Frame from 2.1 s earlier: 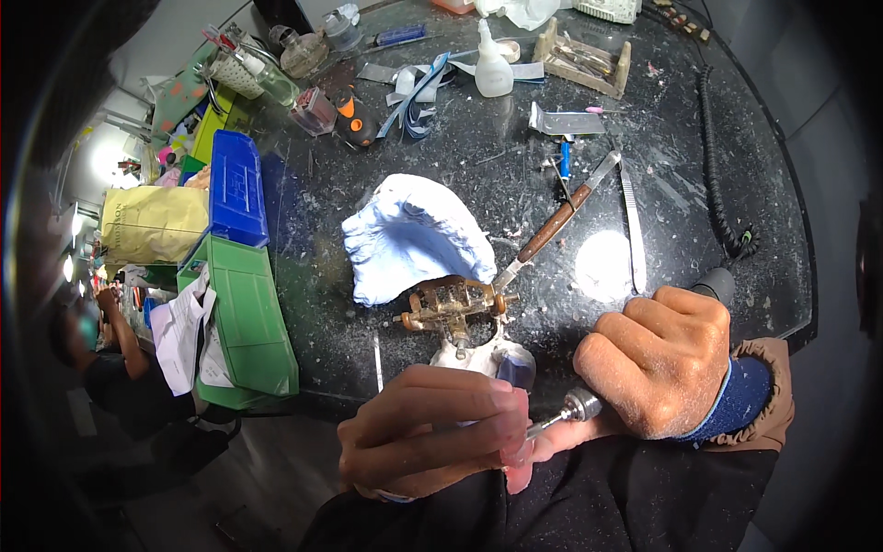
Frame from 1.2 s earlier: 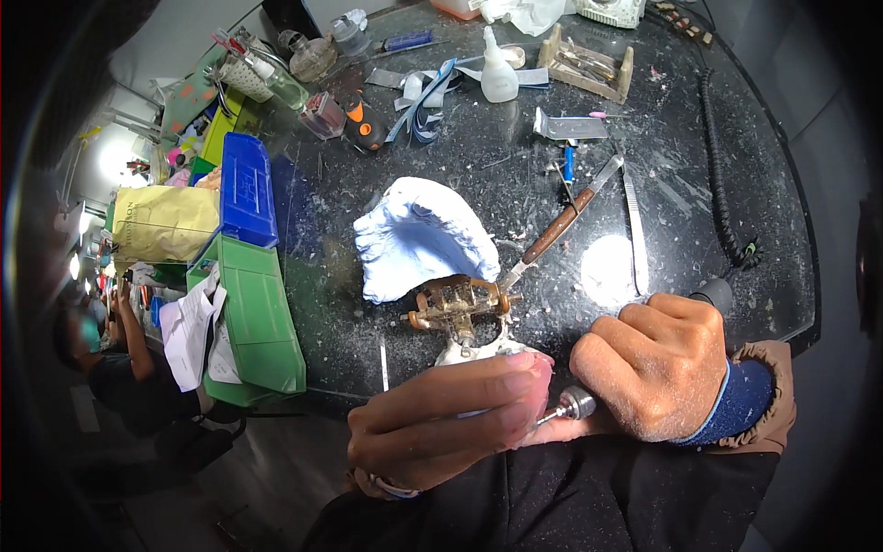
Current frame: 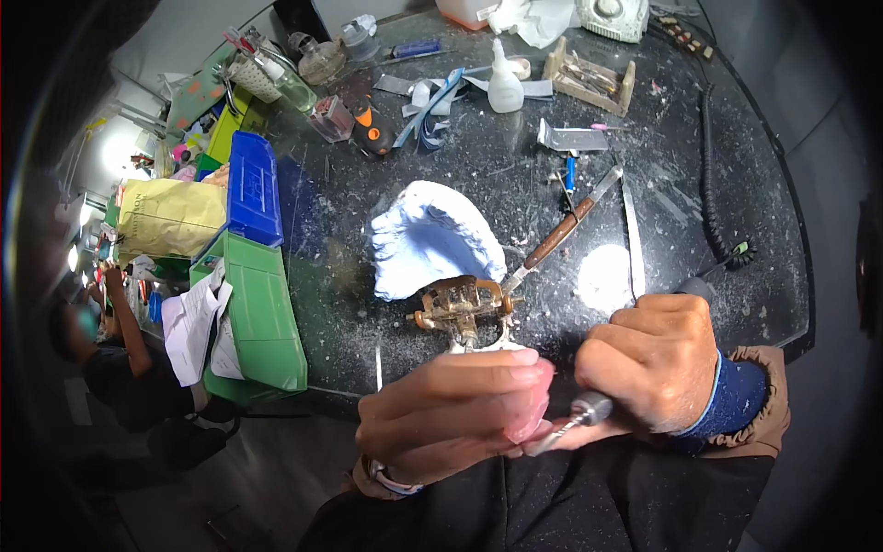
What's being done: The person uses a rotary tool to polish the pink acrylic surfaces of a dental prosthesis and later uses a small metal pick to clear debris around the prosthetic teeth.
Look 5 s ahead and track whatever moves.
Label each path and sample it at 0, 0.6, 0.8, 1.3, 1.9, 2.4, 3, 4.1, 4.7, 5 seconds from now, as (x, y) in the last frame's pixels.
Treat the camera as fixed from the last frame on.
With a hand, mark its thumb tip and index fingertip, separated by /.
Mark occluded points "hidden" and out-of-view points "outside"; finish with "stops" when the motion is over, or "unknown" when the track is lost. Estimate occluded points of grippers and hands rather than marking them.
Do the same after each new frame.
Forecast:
pink acrylic partial denture: (528, 404) (536, 425) (547, 424) (536, 408) (503, 442) (497, 426) stops
corded rotary handpiece: (593, 407) (662, 419) (682, 428) (698, 428) (663, 382) (627, 382) (619, 395) (608, 382) (601, 398) (606, 392)
left hand: (534, 413)/(529, 410) (528, 428)/(537, 379) (510, 479)/(512, 377) (583, 517)/(539, 324) outside/(514, 379) (525, 545)/(496, 328) (513, 543)/(487, 324) (532, 513)/(469, 334) (538, 502)/(503, 337) (547, 507)/(508, 343)
right hand: (541, 425)/(614, 374) (577, 422)/(574, 368) (584, 426)/(607, 386) (603, 397)/(620, 379) (573, 453)/(634, 374) (565, 432)/(627, 365) (567, 419)/(625, 373) (564, 392)/(629, 356) (597, 374)/(632, 359) (621, 376)/(644, 361)

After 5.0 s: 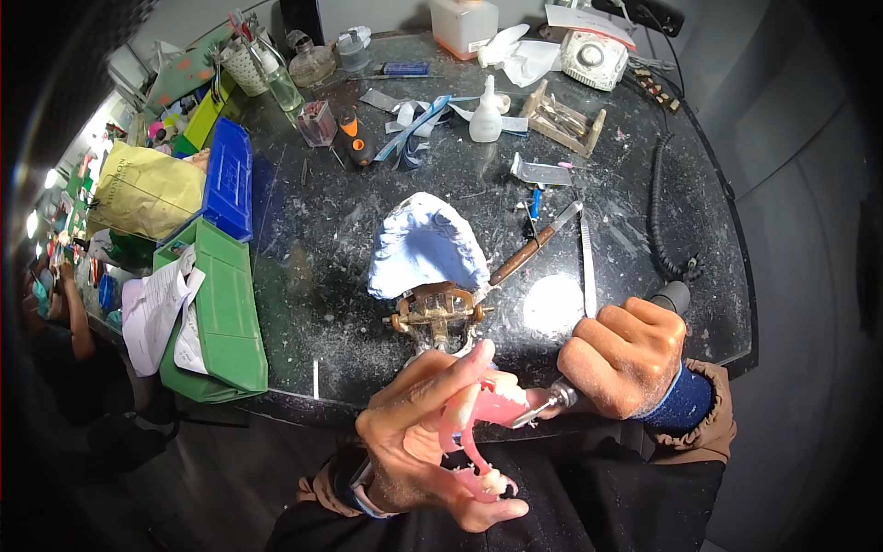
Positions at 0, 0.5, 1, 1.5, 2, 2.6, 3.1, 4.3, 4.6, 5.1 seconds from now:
pink acrylic partial denture: (470, 425) (471, 427) (471, 433) (486, 402) (526, 394) (503, 438) (518, 438) (547, 419) stops
corded rotary handpiece: (564, 395) (554, 406) (554, 408) (605, 441) (605, 438) (545, 431) (553, 428) (564, 432) (563, 429) (549, 431)
left hand: (523, 495)/(483, 344) (532, 495)/(495, 361) (529, 501)/(490, 361) (512, 495)/(480, 318) (493, 423)/(487, 347) (494, 435)/(502, 384) (496, 413)/(503, 390) (515, 420)/(515, 380) (503, 419)/(515, 374) (505, 420)/(517, 379)
right hand: (577, 382)/(599, 366) (584, 387)/(595, 371) (585, 394)/(595, 373) (564, 408)/(537, 374) (530, 451)/(577, 403) (510, 447)/(555, 399) (517, 438)/(553, 395) (537, 421)/(574, 386) (561, 395)/(566, 381) (559, 393)/(561, 373)

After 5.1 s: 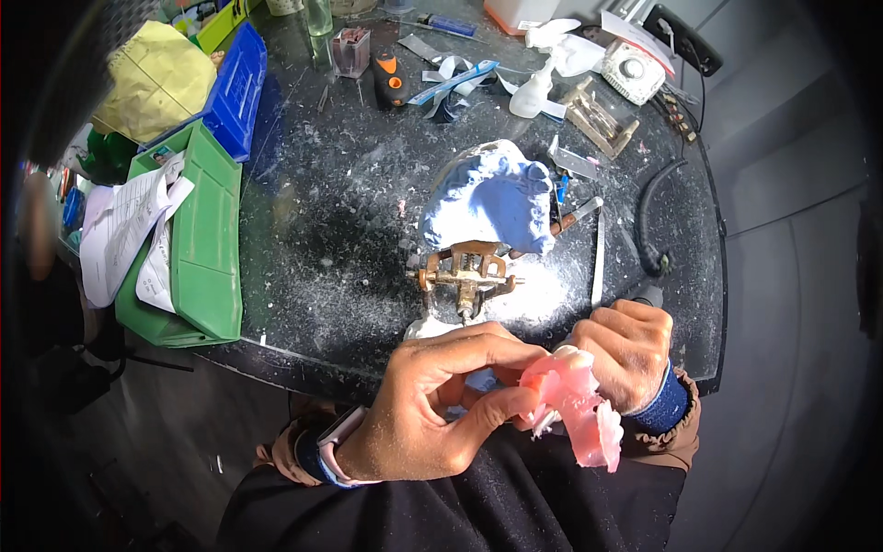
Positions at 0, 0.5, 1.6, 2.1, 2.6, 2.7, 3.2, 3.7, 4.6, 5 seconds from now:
pink acrylic partial denture: (574, 402) (565, 406) (563, 397) (561, 398) (514, 423) (503, 426) (477, 444) (479, 446) (518, 383) (530, 376)
corded rotary handpiece: (555, 417) (547, 433) (547, 420) (610, 364) (555, 399) (550, 414) (544, 400) (541, 406) (668, 383) (666, 376)
left hand: (538, 400)/(548, 358) (538, 402)/(550, 357) (535, 402)/(546, 361) (534, 404)/(536, 358) (517, 410)/(523, 364) (506, 390)/(520, 373) (484, 402)/(492, 398) (490, 411)/(495, 404) (466, 368)/(479, 312) (503, 425)/(505, 361)
right hand: (567, 380)/(576, 359) (551, 387)/(584, 368) (560, 384)/(577, 366) (543, 381)/(585, 356) (529, 403)/(578, 371) (536, 398)/(577, 371) (543, 383)/(581, 374) (559, 383)/(581, 373) (574, 386)/(594, 366) (579, 359)/(600, 343)

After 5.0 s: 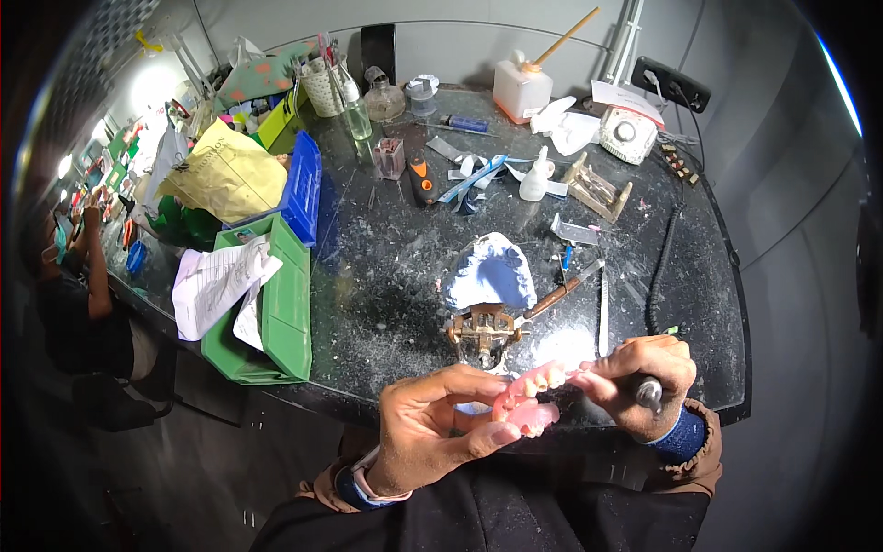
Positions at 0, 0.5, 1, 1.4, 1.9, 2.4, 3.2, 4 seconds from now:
pink acrylic partial denture: (528, 397) (534, 406) (513, 406) (505, 408) (501, 403) (514, 395) (512, 387) (521, 399)
corded rotary handpiece: (648, 392) (638, 411) (609, 396) (612, 360) (552, 388) (553, 392) (543, 389) (543, 402)
left hand: (506, 432)/(507, 384) (524, 452)/(518, 399) (475, 423)/(509, 368) (462, 423)/(506, 376) (460, 417)/(492, 361) (483, 432)/(501, 360) (492, 430)/(495, 366) (492, 441)/(502, 377)
right hand: (571, 385)/(587, 371) (575, 395)/(583, 376) (549, 435)/(578, 377) (551, 401)/(587, 348) (513, 409)/(569, 369) (537, 393)/(556, 364) (536, 383)/(544, 361) (546, 387)/(552, 370)

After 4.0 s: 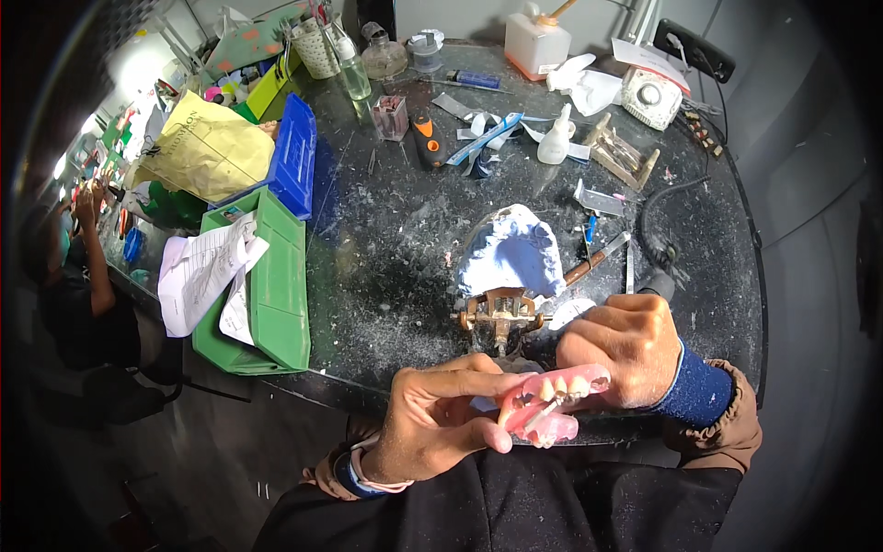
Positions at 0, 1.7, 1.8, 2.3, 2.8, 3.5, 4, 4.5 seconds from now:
pink acrylic partial denture: (545, 402) (547, 418) (547, 419) (547, 415) (547, 418) (548, 422) (511, 391) (497, 387)
corded rotary handpiece: (566, 396) (552, 430) (552, 430) (554, 432) (553, 436) (554, 437) (618, 453) (619, 441)
left hand: (510, 449)/(524, 375) (508, 454)/(531, 383) (508, 454)/(531, 383) (509, 450)/(530, 377) (501, 459)/(530, 381) (501, 457)/(528, 388) (489, 454)/(461, 378) (502, 445)/(463, 377)
right hand: (568, 378)/(578, 362) (583, 387)/(593, 371) (589, 388)/(596, 372) (592, 392)/(600, 371) (590, 389)/(600, 373) (590, 387)/(597, 372) (549, 426)/(554, 401) (548, 421)/(558, 372)

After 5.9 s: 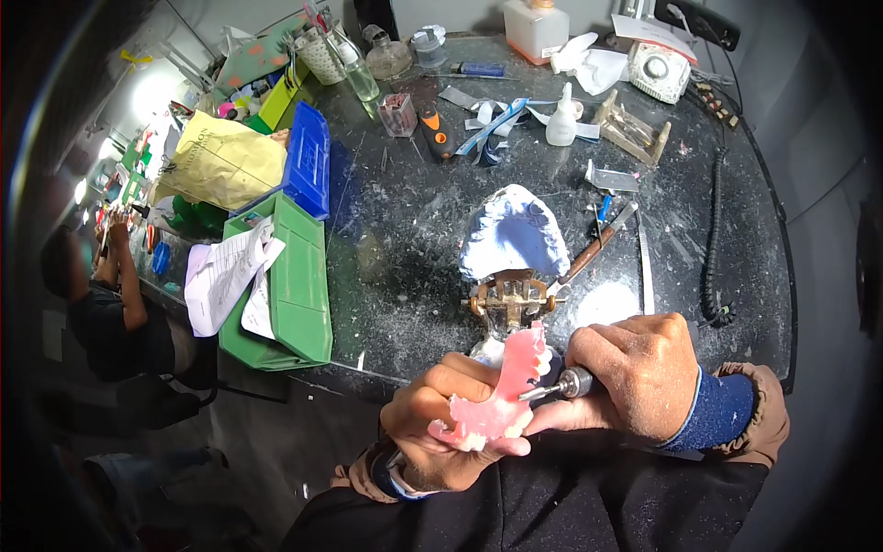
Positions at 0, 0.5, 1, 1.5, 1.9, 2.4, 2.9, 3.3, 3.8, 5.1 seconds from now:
pink acrylic partial denture: (499, 403) (503, 398) (505, 398) (509, 396) (506, 400) (510, 397) (525, 402) (526, 421) (537, 415) (522, 399)
corded rotary handpiece: (575, 382) (573, 378) (572, 384) (572, 381) (567, 390) (588, 385) (642, 393) (637, 399) (649, 401) (569, 433)
left hand: (532, 434)/(482, 415) (535, 433)/(480, 417) (536, 431)/(489, 420) (524, 425)/(490, 424) (528, 427)/(486, 426) (531, 434)/(494, 412) (489, 440)/(448, 385) (473, 464)/(457, 445) (490, 489)/(471, 449) (511, 452)/(492, 464)
right hand: (531, 419)/(594, 369) (527, 416)/(586, 368) (536, 424)/(587, 369) (538, 418)/(581, 368) (534, 427)/(585, 376) (548, 431)/(578, 359) (570, 425)/(575, 366) (570, 412)/(579, 380) (588, 404)/(573, 362) (533, 468)/(585, 421)

